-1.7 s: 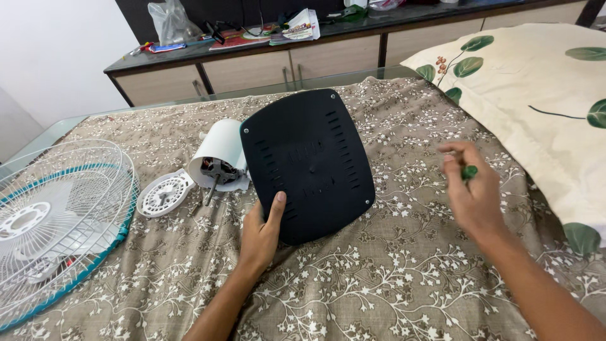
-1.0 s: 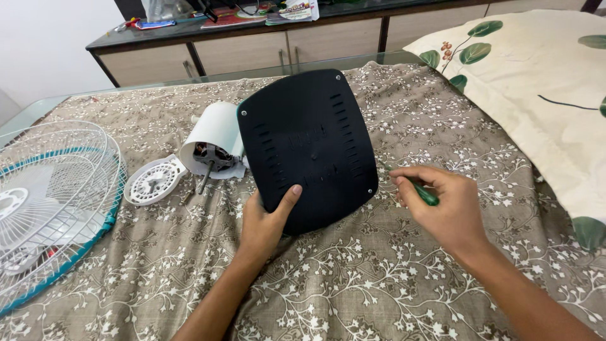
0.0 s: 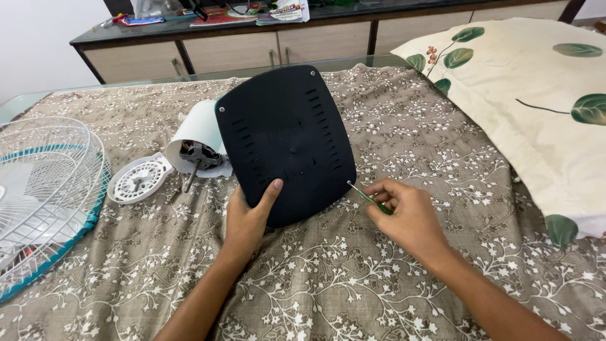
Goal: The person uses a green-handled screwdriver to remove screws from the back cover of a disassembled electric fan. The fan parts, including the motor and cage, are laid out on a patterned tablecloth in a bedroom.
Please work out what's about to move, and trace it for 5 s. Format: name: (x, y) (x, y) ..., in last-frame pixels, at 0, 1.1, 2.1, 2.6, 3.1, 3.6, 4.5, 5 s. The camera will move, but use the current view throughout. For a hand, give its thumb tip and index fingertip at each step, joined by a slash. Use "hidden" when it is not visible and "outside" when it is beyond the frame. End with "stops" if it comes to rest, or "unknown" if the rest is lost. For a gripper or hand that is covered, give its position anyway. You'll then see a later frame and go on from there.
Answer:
green-handled screwdriver: (374, 202) (374, 196) (361, 187) (368, 190) (374, 192) stops
left hand: (278, 183)/(269, 179) (278, 183)/(273, 177) (277, 184)/(275, 176) (288, 193)/(272, 179) stops
right hand: (373, 209)/(365, 194) (371, 201)/(364, 190) (375, 195)/(358, 187) (372, 193)/(369, 194) (371, 195)/(365, 185) (356, 196)/(359, 183) (374, 196)/(372, 189) (366, 191)/(367, 173)

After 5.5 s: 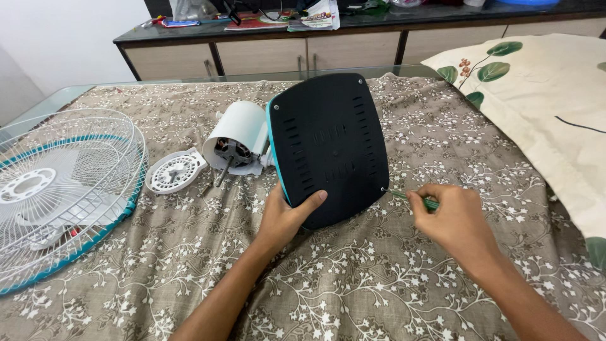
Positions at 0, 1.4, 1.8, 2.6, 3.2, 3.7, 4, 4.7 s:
right hand: (409, 199)/(411, 203) (409, 195)/(416, 205) (410, 198)/(413, 190) (411, 192)/(420, 203) (410, 198)/(415, 196) (419, 194)/(431, 199) (413, 195)/(420, 206) (408, 203)/(408, 191)

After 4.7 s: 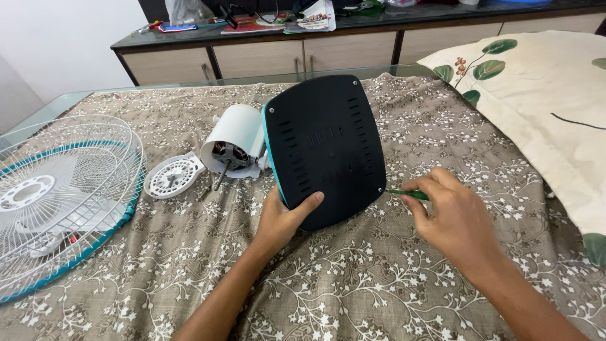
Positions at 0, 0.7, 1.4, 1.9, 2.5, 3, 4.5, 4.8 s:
right hand: (404, 203)/(404, 191) (407, 198)/(416, 202) (393, 198)/(416, 191) (407, 194)/(414, 206) (407, 202)/(407, 197) (412, 186)/(422, 198) (408, 191)/(418, 198) (409, 195)/(416, 198)

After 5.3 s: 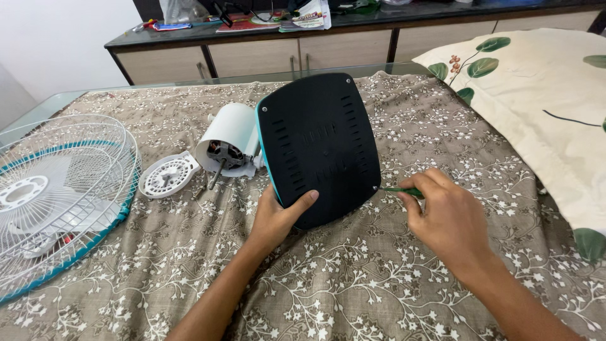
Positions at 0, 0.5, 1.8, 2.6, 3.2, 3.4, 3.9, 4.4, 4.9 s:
right hand: (402, 198)/(402, 192) (396, 209)/(392, 202) (400, 203)/(395, 196) (397, 196)/(390, 186) (403, 205)/(393, 197) (400, 209)/(390, 201) (401, 194)/(402, 191) (401, 207)/(397, 203) (398, 199)/(402, 200)

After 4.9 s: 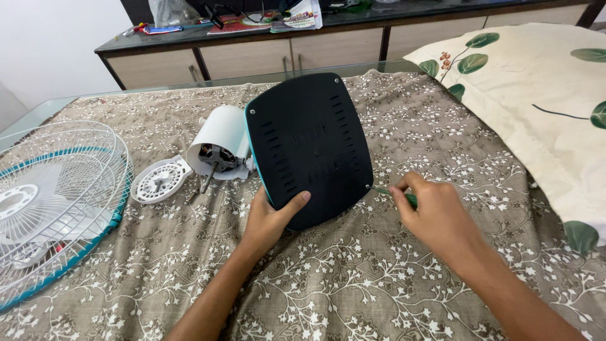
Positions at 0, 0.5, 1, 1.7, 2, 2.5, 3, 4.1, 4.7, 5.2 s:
right hand: (390, 197)/(394, 198) (394, 201)/(388, 196) (396, 198)/(405, 198) (390, 199)/(384, 192) (383, 188)/(398, 182) (390, 199)/(392, 191) (388, 201)/(384, 189) (389, 200)/(384, 192) (389, 196)/(391, 192) (379, 193)/(389, 175)

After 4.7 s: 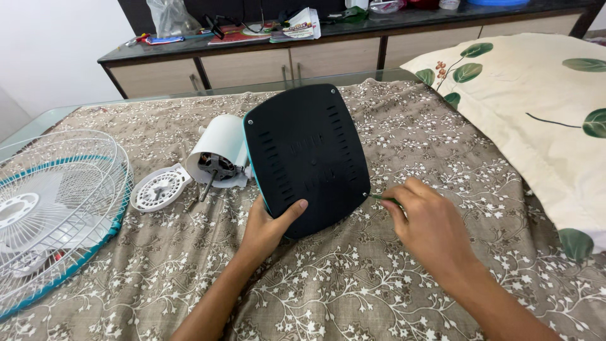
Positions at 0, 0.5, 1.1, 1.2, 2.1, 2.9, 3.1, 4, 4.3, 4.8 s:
right hand: (386, 206)/(388, 201) (376, 203)/(386, 184) (385, 205)/(389, 200) (384, 207)/(386, 200) (385, 208)/(390, 201) (392, 196)/(403, 204) (387, 202)/(394, 203) (386, 203)/(391, 199) (386, 210)/(383, 205) (411, 219)/(400, 223)

